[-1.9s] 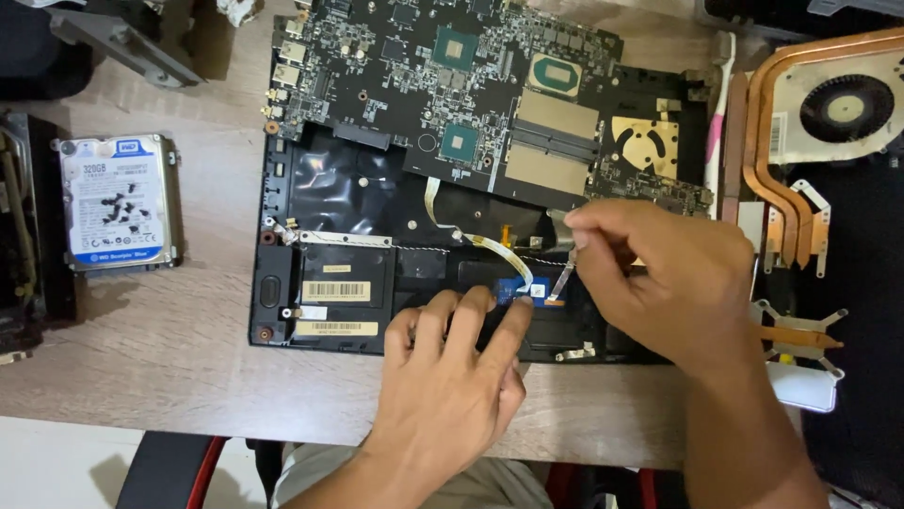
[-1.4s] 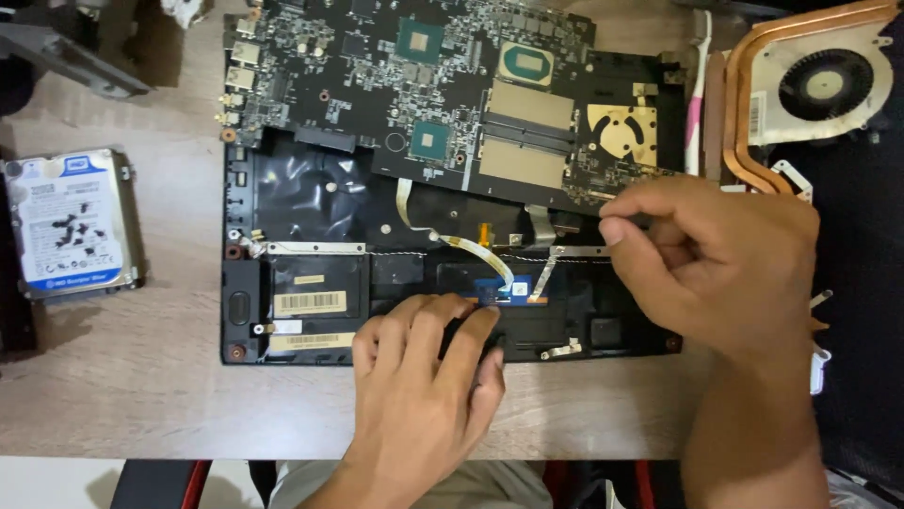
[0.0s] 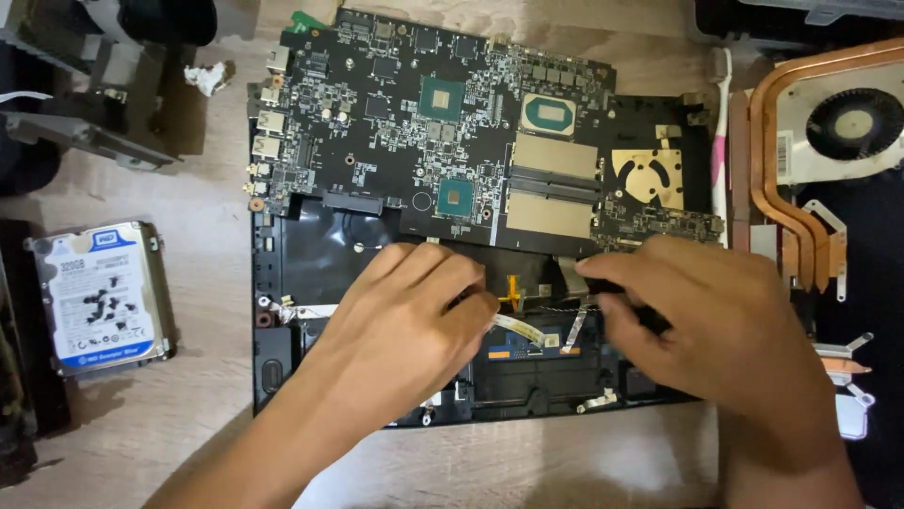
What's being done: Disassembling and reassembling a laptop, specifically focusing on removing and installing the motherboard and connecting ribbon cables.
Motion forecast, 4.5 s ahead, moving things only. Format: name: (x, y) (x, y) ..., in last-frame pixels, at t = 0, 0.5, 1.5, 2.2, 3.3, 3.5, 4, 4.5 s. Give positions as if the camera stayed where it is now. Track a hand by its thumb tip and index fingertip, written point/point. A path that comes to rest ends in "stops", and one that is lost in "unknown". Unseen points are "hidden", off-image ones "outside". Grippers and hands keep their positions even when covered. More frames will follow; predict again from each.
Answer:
black laptop motherboard: (473, 153) (473, 153) (473, 153) (473, 153) (474, 140) (499, 132) (503, 124) (493, 131)
long white ribbon cable: (504, 322) (501, 317) (490, 308) (483, 295) (481, 287) stops
left hand: (481, 306)/(477, 308) (471, 302)/(473, 306) (466, 283)/(466, 289) (439, 273)/(431, 284) (370, 207)/(374, 206) (356, 158)/(363, 152) (330, 88)/(323, 60) (313, 91)/(296, 67)
right hand: (605, 288)/(584, 277) (572, 297)/(566, 278) (549, 342)/(550, 347) (552, 338)/(563, 350) (592, 278)/(563, 289) (638, 237)/(610, 232) (689, 176)/(680, 165) (751, 170)/(730, 161)

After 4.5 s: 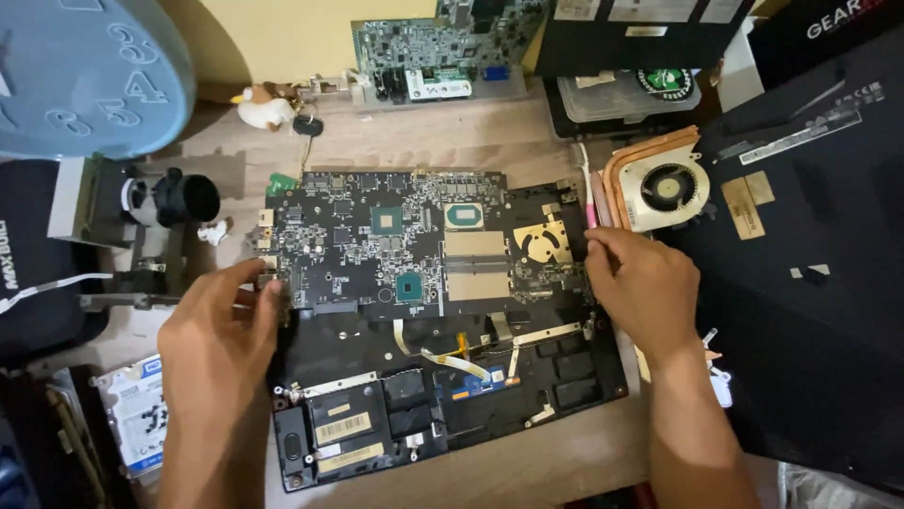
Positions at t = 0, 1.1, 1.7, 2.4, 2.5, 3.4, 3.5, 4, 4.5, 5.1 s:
black laptop motherboard: (417, 253) (415, 252) (419, 251) (404, 296) (401, 296) (401, 319) (401, 320) (396, 332) (418, 460) (408, 445)
left hand: (277, 282)/(260, 264) (273, 277)/(252, 248) (256, 295)/(227, 255) (200, 389)/(167, 343) (204, 390)/(173, 344) (209, 397)/(178, 362) (208, 400)/(177, 363) (200, 424)/(171, 409) outside outside/(239, 482)
right hand: (599, 245)/(587, 237) (602, 253)/(597, 258) (617, 242)/(612, 245) (631, 294)/(620, 268) (630, 295)/(619, 264) (640, 317)/(638, 290) (639, 317)/(637, 290) (635, 327)/(636, 313) (627, 402)/(625, 399) (608, 384)/(599, 380)

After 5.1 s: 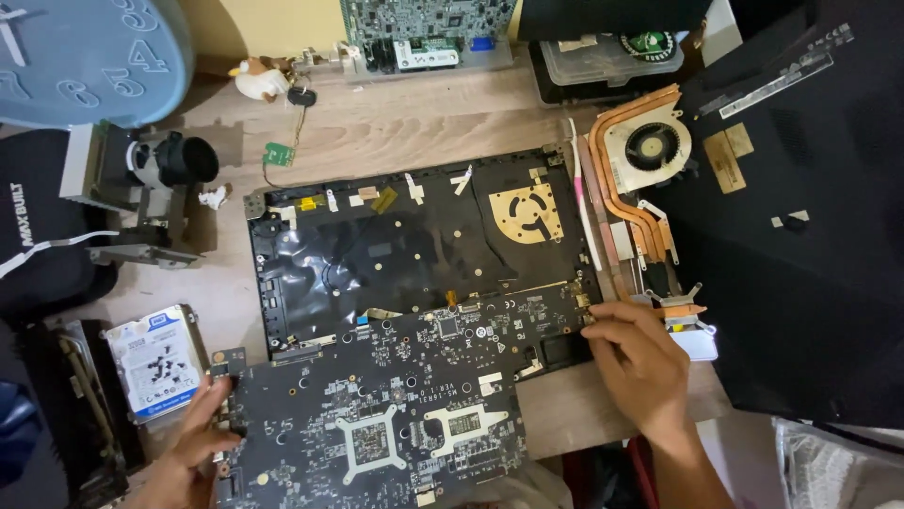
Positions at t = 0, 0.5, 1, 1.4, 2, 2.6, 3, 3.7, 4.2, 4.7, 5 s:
black laptop motherboard: (401, 396) (405, 405) (374, 299) (341, 279) (334, 282) (328, 281) (333, 280) stops
black display cable with gold connector: (490, 243) (490, 243) (497, 246) (503, 249) (511, 253) (525, 236) (529, 233) (525, 221) stops
left hand: (253, 492)/(243, 435) outside/(248, 409) (195, 380)/(183, 349) (203, 365)/(197, 346) (207, 366)/(213, 383) (209, 363)/(209, 378) (215, 364)/(219, 380) (215, 370)/(218, 403) (214, 372)/(217, 370) (213, 373)/(210, 362) (217, 370)/(221, 384)
right hand: (594, 332)/(584, 327) (617, 321)/(613, 325) (604, 246)/(601, 225) (524, 301)/(516, 274) (514, 292)/(509, 272) (546, 244)/(536, 230) (541, 233)/(524, 228) (532, 226)/(534, 211) (537, 225)/(539, 205) stops

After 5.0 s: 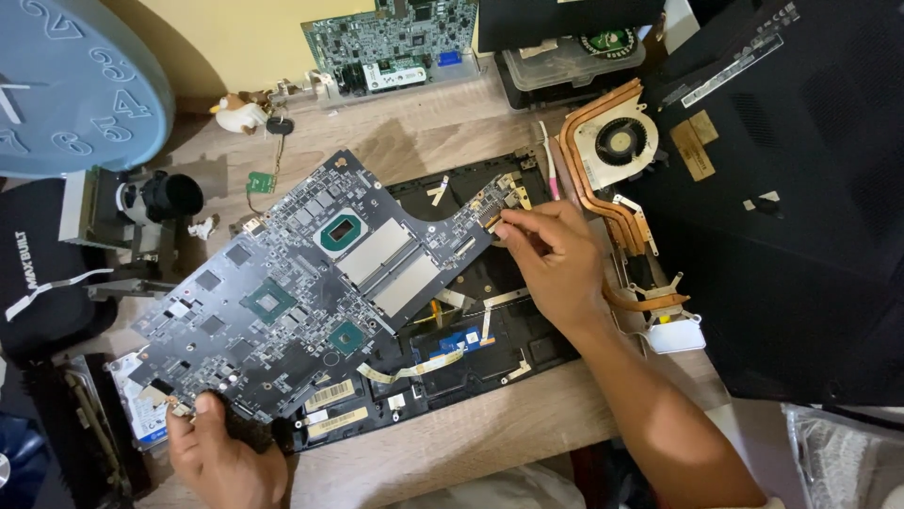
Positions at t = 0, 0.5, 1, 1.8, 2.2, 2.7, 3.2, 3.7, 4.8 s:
black laptop motherboard: (321, 303) (326, 309) (333, 311) (365, 323) (377, 333) (368, 332) stops
black display cable with gold connector: (496, 225) (502, 234) (509, 242) (527, 238) (524, 243) (515, 236) (523, 225) (501, 226) (499, 224)
left hand: (205, 396)/(210, 409) (205, 394)/(209, 417) (210, 393)/(217, 419) (214, 433)/(204, 414) (249, 385)/(226, 369) (497, 262)/(472, 213) (489, 255)/(462, 210) (492, 256)/(466, 210) (496, 254)/(468, 207)
right hand: (501, 233)/(504, 210) (510, 241)/(524, 179) (514, 237)/(525, 200) (532, 226)/(534, 181) (525, 226)/(524, 182) (520, 227)/(528, 185) (525, 238)/(525, 198) (507, 231)/(505, 213) (505, 228)/(506, 221)

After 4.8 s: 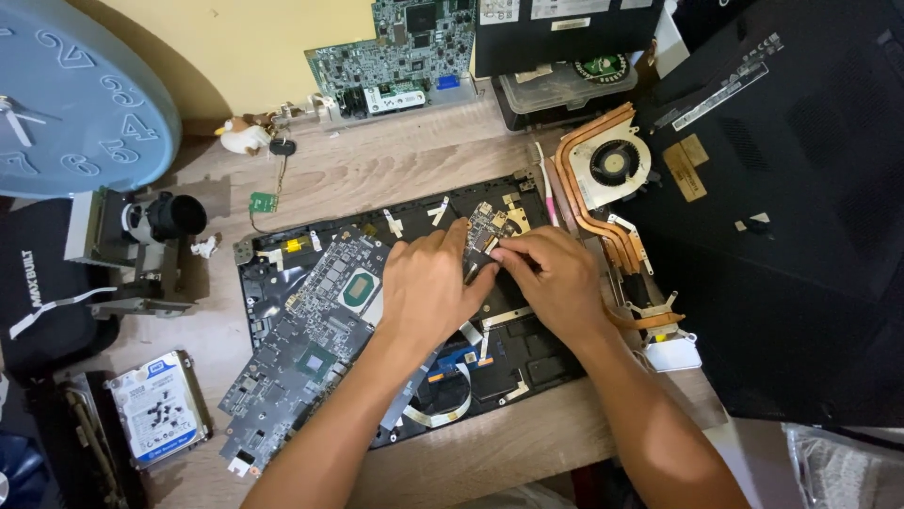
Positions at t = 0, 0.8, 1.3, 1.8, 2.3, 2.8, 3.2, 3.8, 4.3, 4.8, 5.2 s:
black display cable with gold connector: (492, 245) (493, 247) (493, 246) (493, 247) (492, 247) (492, 249) (491, 248) (456, 216) stops
left hand: (489, 274)/(461, 227) (488, 274)/(464, 228) (489, 274)/(465, 228) (489, 274)/(464, 227) (490, 277)/(465, 227) (489, 279)/(469, 228) (488, 276)/(464, 225) (493, 282)/(469, 232) (214, 417)/(202, 400) (241, 470)/(217, 463) (240, 463)/(246, 487)
right hand: (498, 249)/(498, 242) (507, 251)/(508, 246) (506, 250)/(509, 249) (507, 250)/(503, 249) (506, 249)/(504, 250) (504, 251)/(501, 254) (501, 250)/(495, 245) (519, 236)/(509, 207) (522, 244)/(506, 221) (530, 226)/(520, 205) (496, 248)/(484, 222)

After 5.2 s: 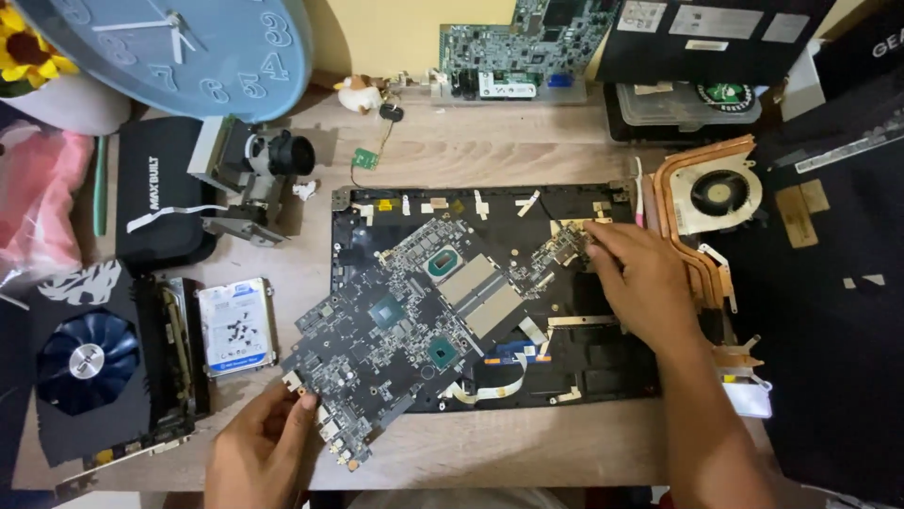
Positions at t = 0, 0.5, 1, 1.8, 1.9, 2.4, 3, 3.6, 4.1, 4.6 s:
black laptop motherboard: (427, 320) (429, 310) (462, 262) (470, 334) (473, 347) (474, 362) (455, 258) (464, 315) (469, 343) (472, 344)
left hand: (312, 393)/(308, 418) (286, 394)/(284, 388) (268, 321)/(259, 302) (279, 370)/(293, 356) (278, 387)/(299, 377) (291, 403)/(305, 397) (273, 273)/(266, 266) (267, 336)/(294, 332) (315, 385)/(317, 375) (327, 396)/(339, 371)
right hand: (593, 249)/(585, 223) (602, 245)/(595, 217) (635, 235)/(625, 216) (673, 288)/(666, 276) (674, 299)/(668, 282) (660, 306)/(660, 293) (649, 247)/(640, 231) (660, 281)/(655, 268) (650, 323)/(638, 302) (649, 312)/(640, 291)

